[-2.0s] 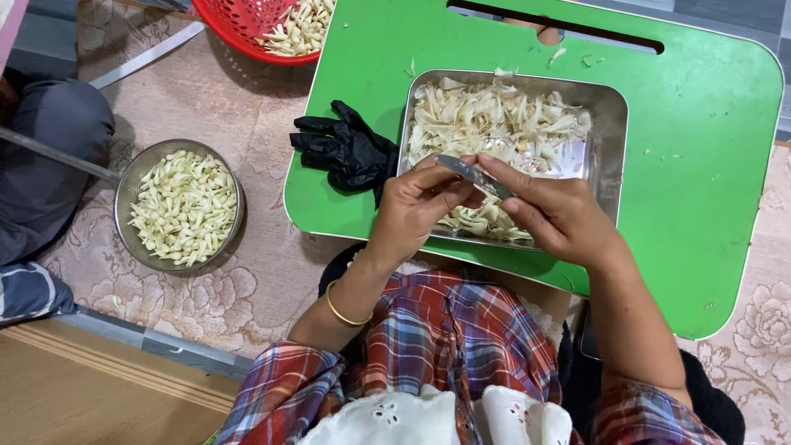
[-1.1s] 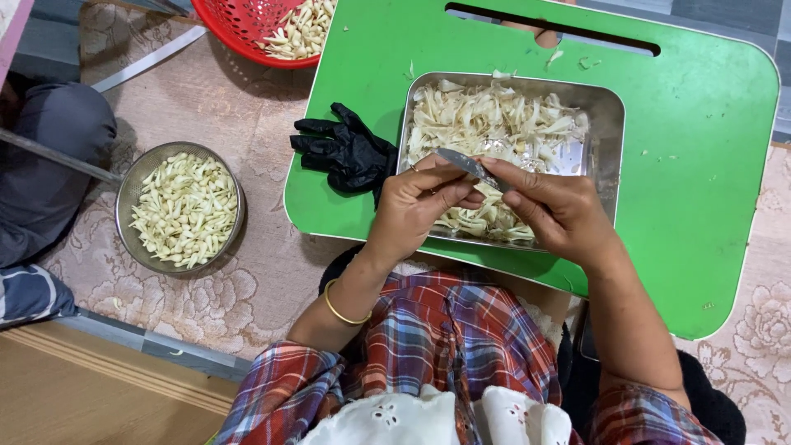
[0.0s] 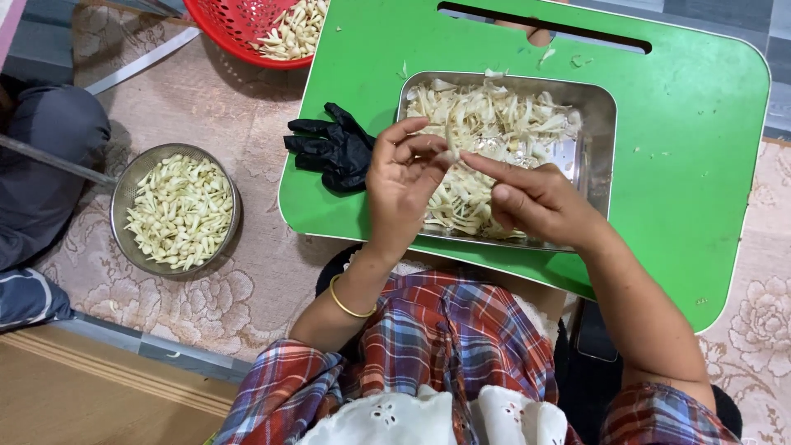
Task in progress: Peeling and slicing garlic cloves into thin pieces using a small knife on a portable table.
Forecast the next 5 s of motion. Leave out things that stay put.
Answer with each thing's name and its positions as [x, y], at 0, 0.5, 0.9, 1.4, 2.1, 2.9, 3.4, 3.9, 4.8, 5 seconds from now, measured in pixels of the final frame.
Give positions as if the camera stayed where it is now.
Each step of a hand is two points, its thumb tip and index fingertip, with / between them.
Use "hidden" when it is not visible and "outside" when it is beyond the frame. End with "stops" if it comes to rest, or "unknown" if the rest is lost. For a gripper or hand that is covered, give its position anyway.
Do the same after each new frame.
small knife with yellow handle: [492, 182] [484, 170] [499, 172] [521, 139] [538, 128] [415, 208] [411, 209] [405, 213] [418, 213] [417, 215]
garlic clove: [447, 157] [463, 169] [466, 157] hidden hidden hidden hidden hidden hidden hidden
left hand: [449, 155]/[423, 117] [463, 177]/[470, 164] [461, 168]/[468, 149] [457, 158]/[454, 161] [460, 145]/[461, 136] [379, 201]/[382, 203] [385, 201]/[389, 200] [382, 197]/[384, 200] [268, 155]/[267, 143] [199, 175]/[179, 167]
right hand: [496, 191]/[464, 162] [507, 188]/[474, 153] [516, 182]/[484, 142] [523, 162]/[526, 109] [546, 170]/[536, 145] [437, 235]/[441, 217] [443, 242]/[428, 210] [431, 233]/[422, 209] [440, 243]/[439, 224] [439, 245]/[437, 224]

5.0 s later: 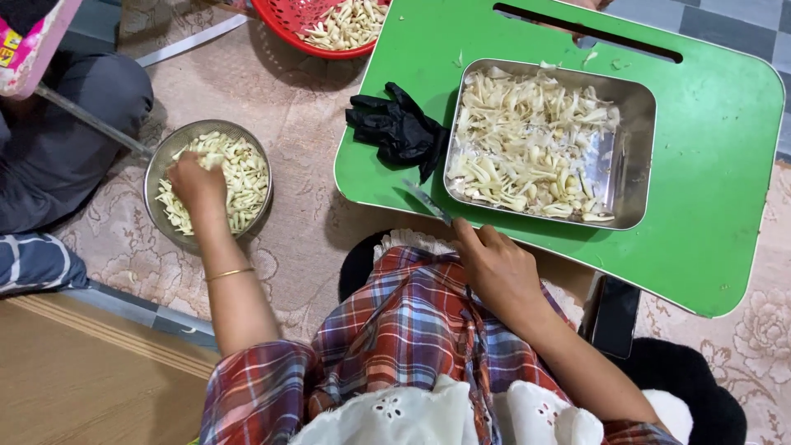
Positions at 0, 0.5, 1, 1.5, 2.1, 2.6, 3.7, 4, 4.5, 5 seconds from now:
small knife with yellow handle: [440, 213] [517, 199] [576, 195] [557, 203] [649, 203] [655, 159] [610, 154] [607, 154] [554, 187] [546, 182]
garlic clove: hidden hidden hidden hidden hidden hidden [568, 172] [557, 173] [540, 172] [534, 178]
left hand: [222, 167]/[204, 157] [412, 192]/[406, 180] [460, 162]/[473, 157] [515, 125]/[498, 121] [537, 214]/[539, 201] [529, 174]/[536, 176] [567, 178]/[566, 169] [548, 176]/[555, 167] [540, 175]/[540, 164] [534, 181]/[532, 168]
right hand: [459, 244]/[459, 222] [523, 237]/[536, 208] [571, 228]/[605, 193] [565, 232]/[592, 195] [610, 214]/[613, 233] [622, 174]/[619, 174] [568, 183]/[579, 168] [577, 189]/[579, 172] [562, 211]/[563, 164] [551, 210]/[551, 171]

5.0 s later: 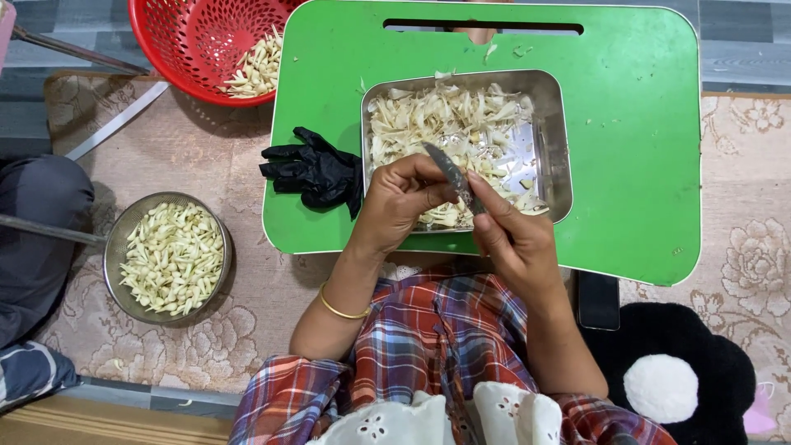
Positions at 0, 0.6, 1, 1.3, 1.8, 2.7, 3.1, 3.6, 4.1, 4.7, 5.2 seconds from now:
small knife with yellow handle: [466, 192] [470, 197] [465, 193] [442, 202] [393, 244] [380, 248] [377, 249] [368, 240] [380, 238] [427, 233] [541, 207]
garlic clove: [456, 188] [454, 172] [449, 177] [416, 175] [351, 215] hidden hidden hidden hidden hidden hidden
left hand: [456, 192]/[452, 177] [455, 183]/[452, 160] [445, 179]/[441, 155] [420, 176]/[416, 163] [348, 221]/[345, 218] [351, 229]/[352, 227] [351, 229]/[352, 227] [349, 230]/[348, 225] [158, 229]/[159, 227] [386, 209]/[380, 193] [417, 150]/[430, 149]
right hand: [478, 220]/[469, 179] [490, 218]/[470, 177] [479, 219]/[470, 171] [443, 239]/[451, 181] [414, 278]/[412, 264] [414, 288]/[401, 261] [410, 286]/[399, 262] [406, 281]/[396, 259] [399, 269]/[398, 248] [445, 262]/[445, 235] [540, 244]/[563, 216]

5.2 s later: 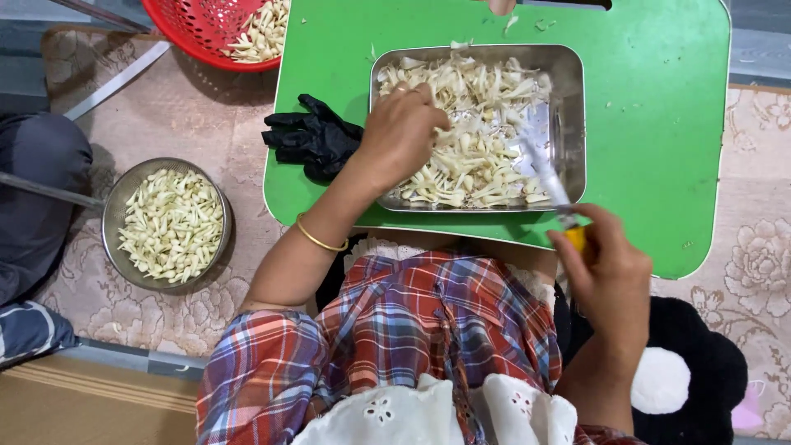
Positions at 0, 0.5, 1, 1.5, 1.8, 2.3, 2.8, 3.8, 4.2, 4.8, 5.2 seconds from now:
small knife with yellow handle: [557, 194] [604, 193] [597, 198] [587, 187] [583, 188] [495, 160] [509, 136] [516, 144] [501, 150] [496, 165] [464, 169]
garlic clove: hidden hidden hidden hidden hidden [481, 124] [478, 124] [463, 98] [468, 106] [460, 149] [456, 149]
left hand: [428, 128]/[442, 128] [459, 146]/[459, 146] [504, 160]/[509, 168] [508, 148]/[507, 156] [495, 155]/[496, 151] [480, 141]/[480, 121] [478, 135]/[477, 121] [454, 114]/[472, 88] [467, 115]/[475, 100] [447, 144]/[467, 136] [442, 140]/[464, 132]
right hand: [554, 234]/[581, 205] [588, 223]/[612, 199] [584, 221]/[606, 197] [577, 219]/[595, 192] [578, 214]/[591, 184] [500, 163]/[490, 115] [520, 160]/[495, 116] [540, 143]/[505, 109] [517, 148]/[475, 121] [509, 172]/[482, 125] [474, 187]/[479, 124]

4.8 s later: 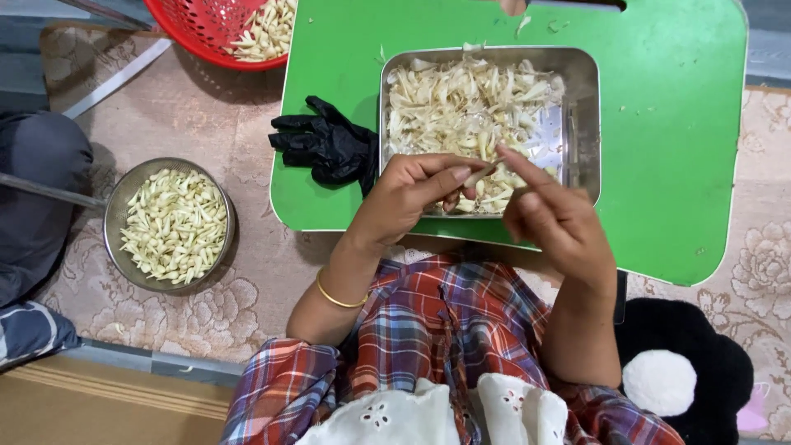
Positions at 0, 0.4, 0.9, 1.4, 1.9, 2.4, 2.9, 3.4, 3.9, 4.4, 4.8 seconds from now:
small knife with yellow handle: [510, 193] [479, 195] [473, 191] [486, 195] [497, 194] [502, 192] [510, 177] [507, 177] [512, 181] [507, 182] [470, 167]
garlic clove: [475, 176] [470, 175] [468, 167] [466, 168] [466, 184] [460, 186] [457, 186] [455, 185] stops
left hand: [462, 171]/[481, 163] [457, 167]/[478, 158] [449, 162]/[470, 154] [453, 164]/[471, 157] [453, 171]/[476, 173] [451, 180]/[476, 164] [446, 183]/[475, 162] [442, 185]/[474, 165] [434, 181]/[473, 158] [438, 173]/[475, 156] [444, 174]/[463, 166]
right hand: [524, 200]/[497, 153] [489, 213]/[494, 151] [483, 209]/[486, 145] [489, 209]/[494, 144] [501, 210]/[491, 152] [509, 210]/[484, 163] [524, 201]/[499, 156] [524, 202]/[496, 164] [517, 199]/[505, 152] [510, 199]/[500, 152] [482, 195]/[472, 154]

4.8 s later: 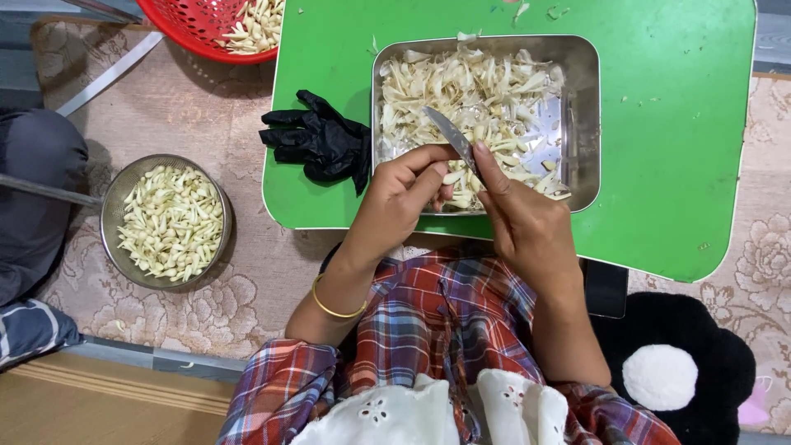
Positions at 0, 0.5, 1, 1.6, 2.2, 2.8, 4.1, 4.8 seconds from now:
small knife with yellow handle: [472, 161] [557, 127] [513, 171] [536, 158] [547, 168] [554, 151] [474, 173] [517, 138]
garlic clove: [452, 174] [455, 169] [460, 170] [466, 161] hidden hidden hidden hidden
garlic clove: hidden hidden hidden hidden hidden [473, 156] [454, 158] [456, 151]
left hand: [445, 167]/[465, 159] [444, 162]/[468, 144] [450, 165]/[470, 155] [465, 174]/[466, 143] [414, 128]/[439, 113] [463, 156]/[473, 134] [458, 161]/[452, 147] [455, 155]/[450, 146]
right hand: [484, 189]/[474, 146] [563, 156]/[545, 145] [520, 192]/[507, 141] [544, 181]/[545, 119] [567, 168]/[525, 126] [571, 165]/[543, 120] [487, 201]/[474, 154] [519, 163]/[528, 140]

